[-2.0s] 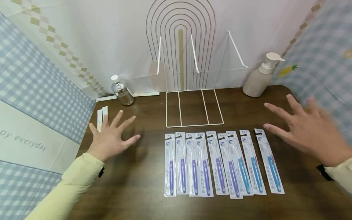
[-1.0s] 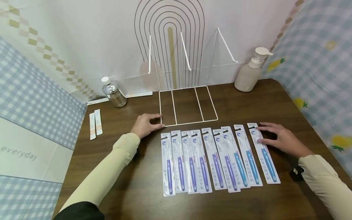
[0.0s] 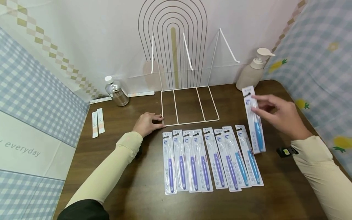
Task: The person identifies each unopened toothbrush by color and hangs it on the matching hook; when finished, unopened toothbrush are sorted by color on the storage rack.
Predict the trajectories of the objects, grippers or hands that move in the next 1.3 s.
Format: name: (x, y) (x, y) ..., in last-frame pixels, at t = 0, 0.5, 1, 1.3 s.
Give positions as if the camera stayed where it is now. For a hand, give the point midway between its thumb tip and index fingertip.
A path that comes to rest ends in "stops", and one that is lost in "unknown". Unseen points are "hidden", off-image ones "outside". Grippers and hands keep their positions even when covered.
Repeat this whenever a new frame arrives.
packaged blue toothbrush: (254, 120) (241, 90) (228, 82) (221, 68)
right hand: (254, 105) (244, 75) (231, 66) (226, 54)

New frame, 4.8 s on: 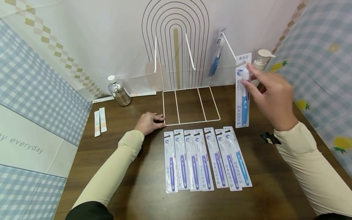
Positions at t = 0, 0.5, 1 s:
packaged blue toothbrush: (243, 91) (230, 83) (222, 64)
right hand: (247, 74) (233, 65) (225, 47)

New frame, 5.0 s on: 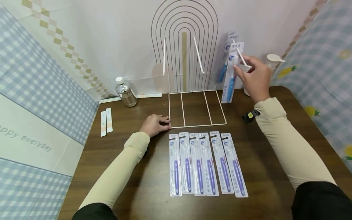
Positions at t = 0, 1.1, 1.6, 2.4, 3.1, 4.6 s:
packaged blue toothbrush: (232, 74) (231, 64) stops
packaged purple toothbrush: (234, 165) (234, 165) (234, 165) (243, 133) (211, 98) (194, 63)
right hand: (238, 60) (243, 107) (232, 143) (244, 119) (215, 87) (201, 56)

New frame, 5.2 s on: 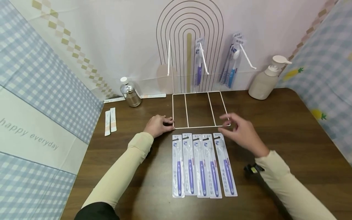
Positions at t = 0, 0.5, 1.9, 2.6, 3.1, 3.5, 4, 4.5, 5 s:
packaged purple toothbrush: (225, 164) (225, 164) (231, 163) (224, 116) (210, 103) (203, 86) (198, 72) (199, 67) (199, 67)
right hand: (221, 123) (223, 146) (225, 141) (225, 102) (211, 85) (204, 70) (201, 58) (207, 63) (213, 117)

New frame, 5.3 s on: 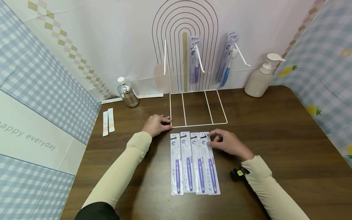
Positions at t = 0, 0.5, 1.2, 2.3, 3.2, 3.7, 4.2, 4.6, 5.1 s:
packaged purple toothbrush: (210, 163) (210, 163) (211, 142) (202, 97) (197, 73) (194, 70) stops
packaged purple toothbrush: (199, 163) (199, 163) (199, 163) (199, 163) (199, 163) (199, 163) (199, 163) (200, 163) (205, 148)
right hand: (209, 139) (208, 144) (210, 126) (205, 80) (200, 59) (202, 105) (199, 142) (198, 144) (202, 130)

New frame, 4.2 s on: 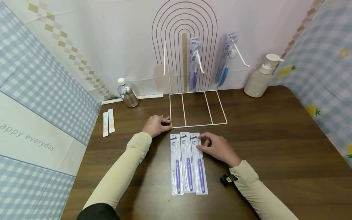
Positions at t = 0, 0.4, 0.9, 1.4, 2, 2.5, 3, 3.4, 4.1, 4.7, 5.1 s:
packaged purple toothbrush: (199, 163) (199, 163) (205, 148) (209, 108) (203, 100) (198, 84) (195, 76) stops
packaged purple toothbrush: (188, 162) (188, 162) (188, 162) (188, 162) (188, 162) (188, 162) (188, 162) (188, 162) (188, 162) (188, 161) (192, 152)
right hand: (199, 142) (198, 144) (201, 130) (213, 94) (208, 84) (201, 71) (200, 64) (204, 72) (192, 137) (188, 142) (191, 133)

